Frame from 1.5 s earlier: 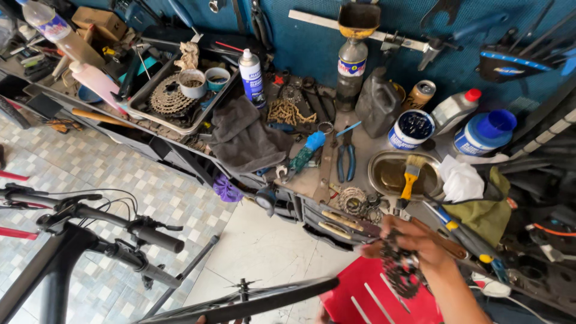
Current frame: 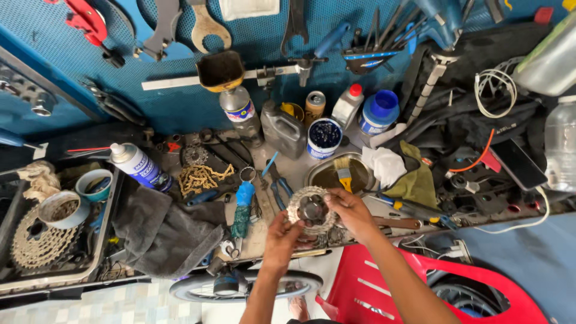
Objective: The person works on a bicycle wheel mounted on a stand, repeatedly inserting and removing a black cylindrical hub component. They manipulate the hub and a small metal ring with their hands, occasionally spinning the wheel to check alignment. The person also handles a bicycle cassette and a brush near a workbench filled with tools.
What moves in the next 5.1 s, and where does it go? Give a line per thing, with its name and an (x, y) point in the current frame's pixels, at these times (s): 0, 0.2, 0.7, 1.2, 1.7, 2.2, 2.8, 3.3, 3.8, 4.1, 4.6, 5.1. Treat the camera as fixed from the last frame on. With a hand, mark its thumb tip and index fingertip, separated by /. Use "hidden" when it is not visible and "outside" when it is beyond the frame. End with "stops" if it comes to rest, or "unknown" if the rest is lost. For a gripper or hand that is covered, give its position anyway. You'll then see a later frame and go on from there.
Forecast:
bicycle cassette: (311, 210) (271, 200) (276, 184) (280, 182) (283, 188) (288, 190) (295, 186) (285, 195) (284, 205) (285, 203) (291, 179) (302, 181)
yellow-handled brush: (345, 178) (343, 175) (333, 172) (332, 182) (332, 181) (332, 181) (332, 181) (332, 181) (332, 181) (332, 181) (331, 181) (366, 165)
white rag: (384, 165) (384, 165) (384, 165) (384, 165) (370, 150) (407, 152) (401, 155) (394, 159) stops
olive green cloth: (415, 183) (415, 183) (415, 183) (415, 183) (423, 167) (417, 177) (435, 149) stops
blue grease tub lid: hidden hidden hidden hidden hidden (384, 181) (383, 185) (381, 130) (324, 132) stops
left hand: (302, 223)/(299, 211) (270, 211)/(264, 203) (270, 196)/(265, 190) (278, 194)/(272, 182) (281, 200)/(276, 187) (285, 200)/(281, 189) (289, 199)/(283, 185) (281, 205)/(276, 192) (280, 217)/(274, 205) (280, 214)/(274, 202) (290, 189)/(284, 176) (298, 190)/(291, 177)
right hand: (325, 201)/(322, 194) (345, 204)/(336, 196) (317, 209)/(316, 204) (342, 195)/(327, 188) (369, 164)/(371, 142) (405, 163)/(419, 155) (390, 176)/(380, 171) (394, 132)/(401, 120) (323, 151)/(325, 146) (352, 158)/(355, 143) (344, 197)/(323, 187) (358, 169)/(359, 164)

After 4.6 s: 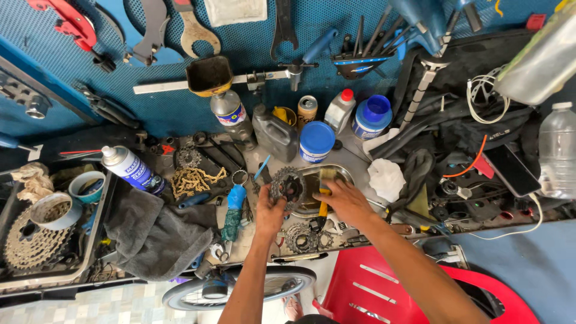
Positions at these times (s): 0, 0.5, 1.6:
bicycle cassette: (286, 187) (298, 189) (305, 195)
yellow-handled brush: (325, 191) (360, 176) (358, 195)
left hand: (285, 198)/(279, 184) (294, 198)/(287, 185) (298, 196)/(291, 185)
right hand: (339, 206)/(319, 196) (353, 178)/(355, 174) (349, 190)/(358, 192)

